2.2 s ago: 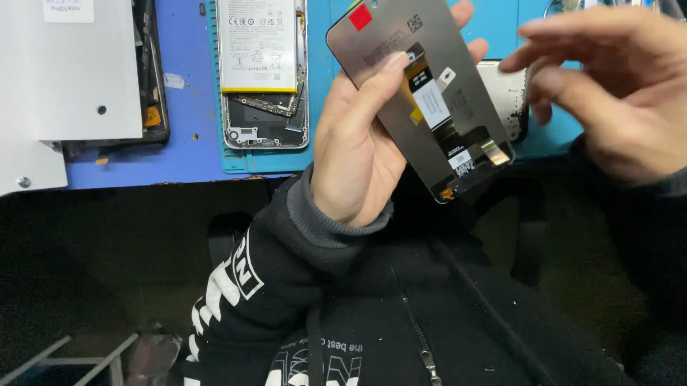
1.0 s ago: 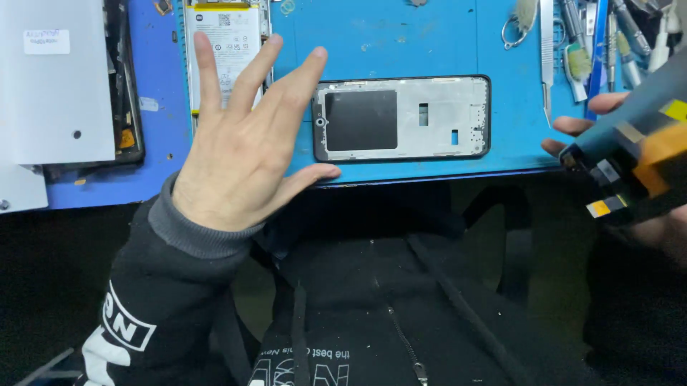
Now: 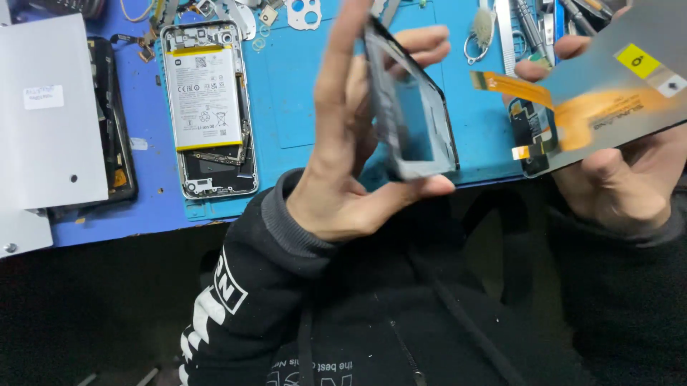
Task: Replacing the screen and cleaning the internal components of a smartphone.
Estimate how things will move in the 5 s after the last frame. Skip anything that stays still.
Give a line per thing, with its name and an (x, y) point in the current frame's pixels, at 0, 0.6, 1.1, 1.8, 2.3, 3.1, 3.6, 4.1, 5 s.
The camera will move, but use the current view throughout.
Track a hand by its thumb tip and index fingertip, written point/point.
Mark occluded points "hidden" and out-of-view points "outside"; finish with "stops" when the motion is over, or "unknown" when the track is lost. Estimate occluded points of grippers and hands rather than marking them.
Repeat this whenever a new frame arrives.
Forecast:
replacement phone screen with orange flex cable: (623, 86) (548, 42) (556, 59) (532, 65) (517, 64) (492, 64) (476, 64) (470, 64) (374, 80)
black and silver phone mid-frame: (410, 105) (357, 80) (339, 82) (354, 85) (368, 89) (376, 79) (381, 79) (371, 82) (345, 102)
left hand: (455, 204)/(375, 66) (359, 136)/(313, 16) (351, 141)/(305, 39) (356, 144)/(329, 20) (373, 149)/(329, 19) (397, 130)/outside (399, 126)/(308, 3) (389, 120)/(292, 14) (391, 144)/(276, 39)
right hand: (585, 164)/(607, 44) (476, 160)/(509, 33) (506, 173)/(543, 37) (506, 181)/(540, 44) (507, 180)/(539, 48) (475, 148)/(473, 7) (465, 145)/outside (459, 150)/(457, 10) (438, 170)/(411, 67)

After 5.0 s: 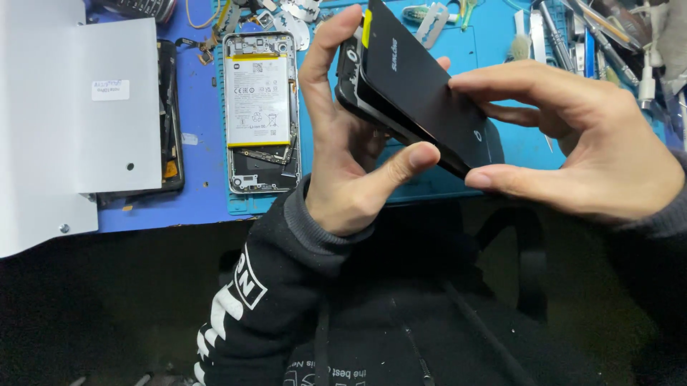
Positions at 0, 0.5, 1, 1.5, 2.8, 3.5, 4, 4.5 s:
replacement phone screen with orange flex cable: (427, 94) (408, 100) (402, 100) (374, 88) hidden hidden hidden hidden
black and silver phone mid-frame: (392, 113) (390, 127) (385, 126) (372, 103) (408, 155) (399, 122) (393, 129) (395, 130)
left hand: (438, 154)/(345, 52) (433, 167)/(333, 45) (424, 164)/(330, 44) (432, 139)/(314, 57) (418, 189)/(405, 78) (437, 154)/(406, 92) (427, 148)/(401, 111) (428, 148)/(402, 112)
right hand: (478, 182)/(461, 84) (466, 190)/(448, 96) (462, 195)/(436, 108) (443, 165)/(415, 109) (438, 122)/(423, 101) (492, 148)/(477, 122) (484, 166)/(459, 140) (491, 164)/(469, 135)

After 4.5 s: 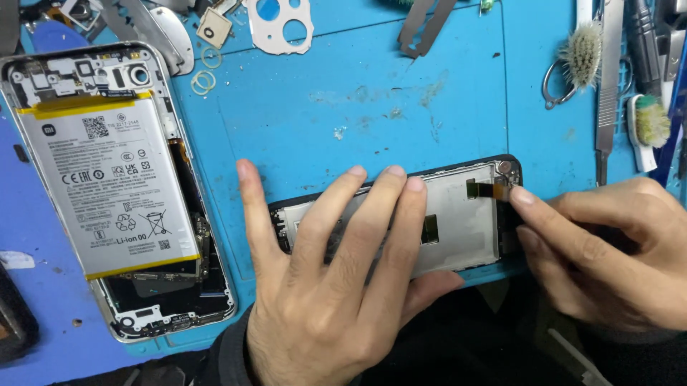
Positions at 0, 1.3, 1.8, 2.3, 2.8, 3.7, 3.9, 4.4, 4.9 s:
black and silver phone mid-frame: (397, 223) (401, 222) (400, 220) (401, 221) (403, 224) (413, 225) stops
left hand: (460, 277)/(411, 186) (464, 277)/(415, 184) (464, 278)/(414, 182) (466, 282)/(417, 185) (466, 272)/(421, 180) (530, 281)/(489, 191) (512, 194)/(501, 170) (490, 188)/(496, 169) (500, 190)/(492, 174)
right hand: (535, 229)/(512, 188) (530, 217)/(519, 183) (546, 216)/(530, 183) (539, 203)/(543, 158) (517, 195)/(516, 171) (515, 183)/(521, 155) (524, 186)/(526, 158) (562, 199)/(567, 169) (521, 207)/(515, 188)

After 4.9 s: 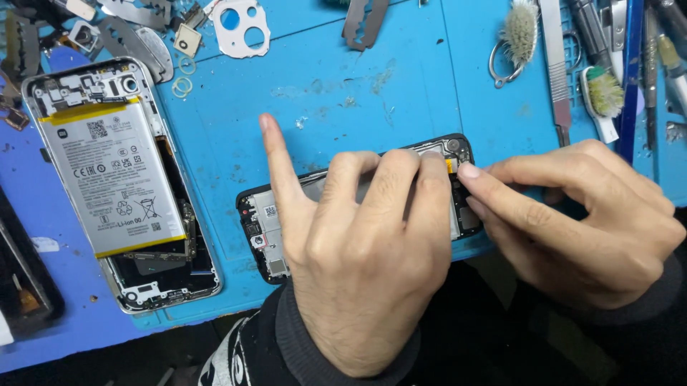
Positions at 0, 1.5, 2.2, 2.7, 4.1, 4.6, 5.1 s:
left hand: (435, 170)/(428, 156) (437, 174)/(422, 193) (434, 175)/(422, 191) (437, 177)/(420, 201) (427, 169)/(419, 191) (424, 184)/(418, 161) (223, 273)/(195, 273)
right hand: (484, 193)/(465, 172) (484, 216)/(458, 168) (479, 209)/(456, 165) (490, 214)/(462, 165) (518, 206)/(466, 164) (510, 191)/(460, 169) (522, 180)/(459, 154)

